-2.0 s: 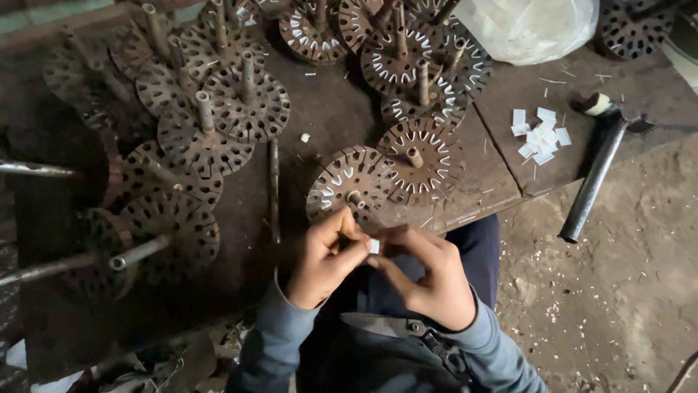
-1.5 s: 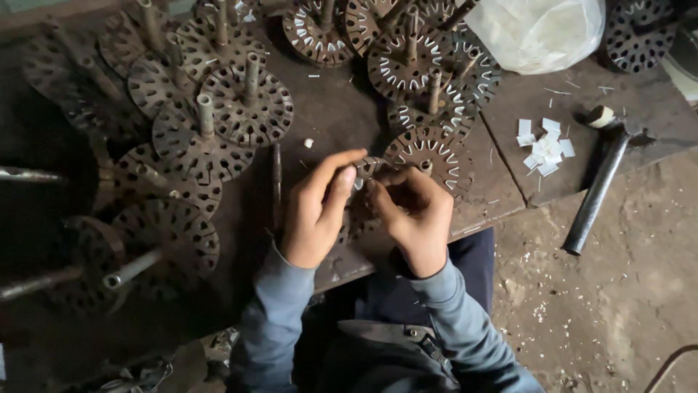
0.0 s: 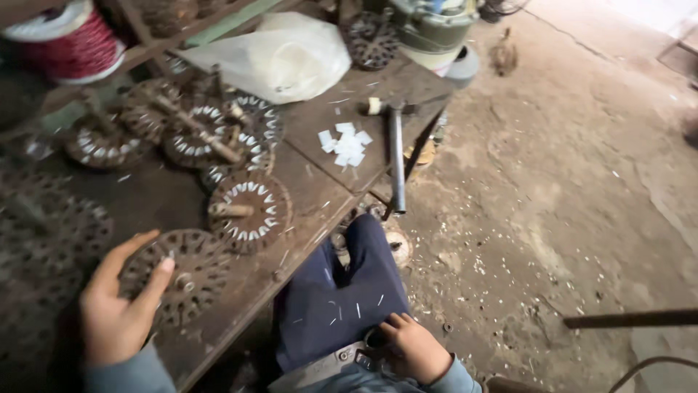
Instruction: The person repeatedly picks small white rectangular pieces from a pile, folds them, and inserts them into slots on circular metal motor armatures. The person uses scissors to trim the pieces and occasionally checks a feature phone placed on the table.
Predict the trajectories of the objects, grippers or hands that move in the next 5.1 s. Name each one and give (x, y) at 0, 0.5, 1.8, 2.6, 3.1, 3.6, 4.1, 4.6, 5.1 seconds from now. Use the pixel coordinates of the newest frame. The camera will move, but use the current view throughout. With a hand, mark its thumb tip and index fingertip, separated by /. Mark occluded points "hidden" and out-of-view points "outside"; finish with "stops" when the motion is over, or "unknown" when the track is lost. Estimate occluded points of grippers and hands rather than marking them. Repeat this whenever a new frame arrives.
slotted round metal armature, partly lined with white inserts: (177, 278) (181, 276) (181, 276) (181, 276) (181, 276) (181, 276) (181, 276) (181, 276) (176, 261)
large metal scissors: (347, 355) (364, 351) (403, 290) (357, 287) (363, 353) (335, 346) stops
small white rectangular piece: hidden hidden (345, 231) (322, 279) (291, 302) (303, 295) (267, 291) (198, 285) (161, 254)
left hand: (170, 263)/(153, 239) (364, 194)/(359, 183) (347, 238)/(341, 227) (307, 275)/(309, 263) (290, 312)/(286, 298) (292, 306)/(291, 298) (268, 302)/(268, 307) (184, 287)/(181, 287) (138, 259)/(136, 241)
right hand: (389, 363)/(383, 334) (405, 368)/(389, 350) (386, 333)/(393, 290) (356, 331)/(366, 320) (390, 367)/(381, 354) (320, 296)/(314, 292) (282, 293)/(282, 290) (218, 287)/(213, 280) (175, 246)/(185, 240)

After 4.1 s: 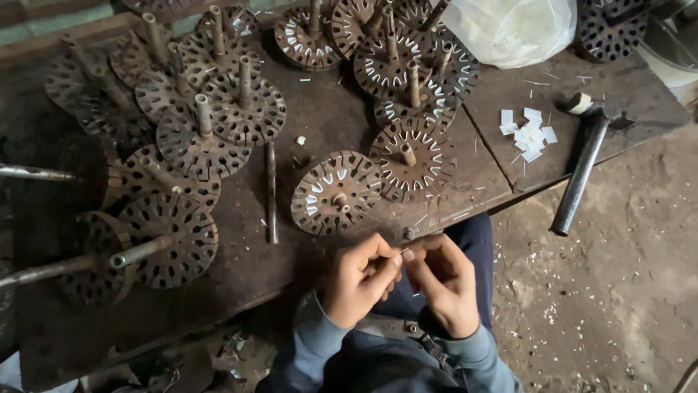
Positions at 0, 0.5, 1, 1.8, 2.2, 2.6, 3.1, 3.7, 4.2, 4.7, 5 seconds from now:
large metal scissors: (410, 329) (410, 329) (410, 329) (410, 329) (411, 333) (415, 335) (431, 344) (460, 289) (460, 283) (449, 287) (449, 287)
small white rectangular piece: (402, 251) (363, 217) (337, 170) (343, 172) stops
small white rectangular piece: hidden hidden hidden hidden hidden hidden hidden (461, 244) (435, 245) (436, 255) (425, 262)
left hand: (401, 262)/(397, 266) (351, 212)/(349, 210) (324, 166)/(326, 149) (334, 181)/(313, 150) (328, 183)/(315, 167) (530, 168)/(534, 154) (511, 144)/(515, 138) (456, 254)/(457, 235) (431, 258)/(435, 240) (428, 268)/(429, 249) (424, 271)/(424, 260)
right hand: (412, 260)/(412, 257) (376, 227)/(375, 219) (349, 170)/(360, 169) (366, 198)/(370, 168) (456, 347)/(458, 318) (440, 374)/(435, 337) (459, 370)/(449, 357) (449, 338)/(452, 291) (437, 327)/(455, 289) (435, 315)/(450, 303) (445, 312)/(467, 315)

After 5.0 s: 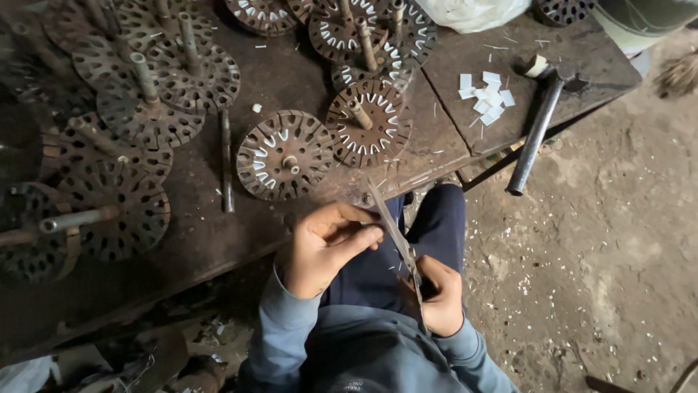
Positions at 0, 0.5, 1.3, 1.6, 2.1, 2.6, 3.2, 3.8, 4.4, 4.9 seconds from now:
slotted round metal armature, partly lined with white inserts: (286, 156) (286, 156) (286, 156) (286, 156) (278, 140) (291, 143) (282, 145) (293, 149) (290, 158) (298, 167)
large metal scissors: (408, 257) (394, 306) (371, 289) (371, 289) (371, 289) (371, 289) (371, 289) (371, 289) (378, 307) (378, 314)
small white rectangular piece: (373, 225) (373, 232) (380, 236) (357, 231) (310, 129) (296, 126) hidden hidden hidden (294, 145)
left hand: (372, 234)/(372, 222) (378, 239)/(374, 226) (379, 246)/(377, 245) (355, 236)/(346, 240) (262, 114)/(248, 95) (284, 137)/(272, 113) (291, 141)/(266, 118) (285, 131)/(268, 102) (293, 135)/(279, 118) (413, 208)/(410, 203)
right hand: (402, 280)/(423, 282) (427, 330)/(420, 300) (391, 242)/(386, 237) (360, 243)/(358, 230) (311, 138)/(321, 136) (293, 129)/(311, 107) (296, 122)/(309, 98) (350, 207)/(348, 184) (411, 333)/(413, 311) (413, 342)/(412, 309)

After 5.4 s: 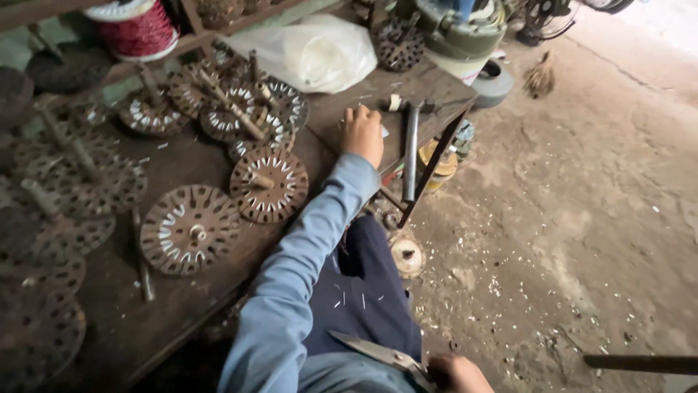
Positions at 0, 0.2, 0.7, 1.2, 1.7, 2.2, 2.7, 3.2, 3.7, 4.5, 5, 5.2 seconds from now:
slotted round metal armature, partly lined with white inserts: (191, 229) (191, 229) (191, 229) (191, 229) (191, 229) (191, 229) (191, 229) (191, 229) (191, 229) (196, 210) (199, 210) (200, 215)
large metal scissors: (401, 361) (433, 364) (440, 302) (373, 293) (375, 303) (377, 309) (365, 347) (361, 328) stops
small white rectangular piece: hidden hidden hidden (342, 256) (340, 262) (324, 270) (343, 303) (320, 292) (263, 281) (168, 198) stops
left hand: (380, 126)/(378, 123) (403, 144)/(398, 138) (373, 191)/(371, 182) (337, 270)/(337, 247) (337, 273)/(334, 251) (326, 279)/(325, 264) (339, 306)/(337, 296) (310, 300)/(310, 294) (264, 279)/(250, 286) (155, 202)/(158, 188) (179, 207)/(157, 185) (174, 206)/(151, 188)
right hand: (426, 370)/(422, 351) (437, 358)/(439, 349) (422, 336)/(427, 319) (345, 333)/(365, 306) (349, 327)/(366, 319) (360, 333)/(378, 338) (383, 354)/(372, 332) (329, 302)/(328, 294) (262, 290)/(263, 276) (180, 192)/(184, 187) (179, 189)/(172, 157) (186, 194)/(182, 170)

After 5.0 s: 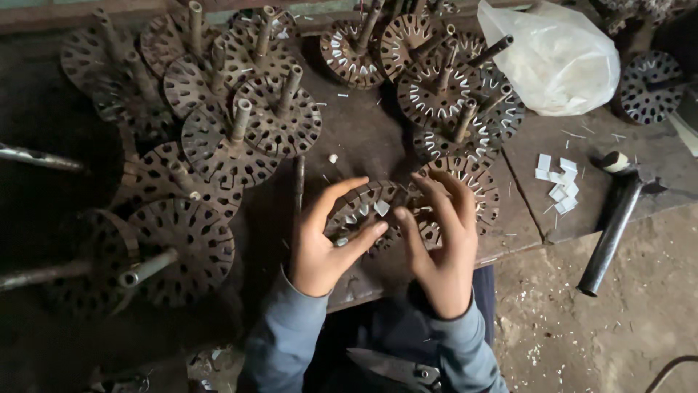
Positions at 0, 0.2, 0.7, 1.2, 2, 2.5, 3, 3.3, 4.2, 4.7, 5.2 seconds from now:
slotted round metal armature, partly lined with white inserts: (369, 216) (366, 220) (378, 225) (358, 242) stops
large metal scissors: (421, 373) (421, 373) (421, 373) (409, 381) (455, 370) (446, 339) (457, 327) (466, 329) (462, 327) (464, 330) (457, 336)
blue feature phone: hidden hidden hidden hidden hidden hidden (341, 378) (341, 384) (400, 370) (404, 367) (284, 336)
small white rectangular piece: (382, 207) (375, 210) (368, 218) stops
left hand: (378, 225)/(365, 186) (374, 220)/(360, 187) (375, 220)/(362, 188) (338, 343)/(334, 334) (365, 378)/(366, 366) (376, 359)/(376, 345) (319, 389)/(314, 376) outside/(340, 378) outside/(403, 364) outside/(407, 360) (276, 372)/(257, 339)
right hand: (397, 213)/(416, 178) (389, 213)/(401, 186) (412, 251)/(428, 221) (419, 390)/(430, 374) (442, 383)/(455, 382) (440, 345)/(444, 346) (442, 338)/(445, 340) (449, 337)/(455, 345) (450, 335)/(453, 341) (453, 336)/(456, 344) (449, 345)/(450, 351)

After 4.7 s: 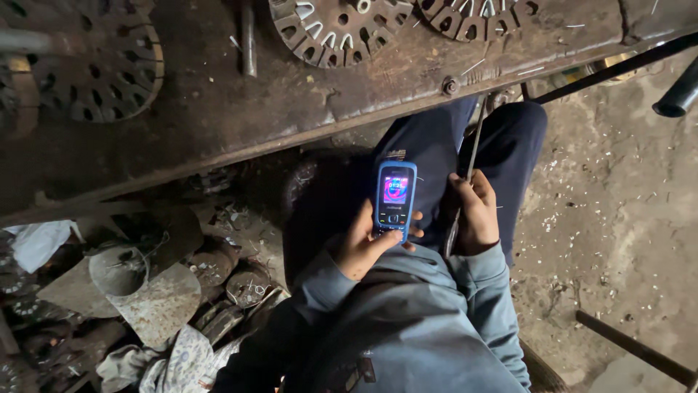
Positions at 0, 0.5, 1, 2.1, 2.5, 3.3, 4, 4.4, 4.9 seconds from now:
large metal scissors: (468, 183) (462, 190) (406, 255) (405, 254) (428, 251) (510, 238) (492, 248) (448, 256) (410, 254)
blue feature phone: (394, 202) (234, 125) (180, 47) (204, 58) stops
small white rectangular piece: hidden hidden hidden hidden hidden (557, 187) (519, 173) (484, 187) (467, 192)
left hand: (398, 232)/(398, 195) (223, 160)/(198, 123) (213, 93)/(142, 32) (663, 12)/(667, 15) (655, 24)/(680, 10) (544, 196)/(561, 179) (501, 207)/(514, 189) (475, 192)/(469, 174) (465, 202)/(460, 193)
right hand: (454, 176)/(456, 185) (449, 187)/(449, 193) (407, 272)/(416, 252) (425, 268)/(429, 250) (439, 270)/(448, 252) (452, 260)/(483, 226) (462, 253)/(483, 261) (437, 283)/(455, 278) (434, 294)/(430, 263)

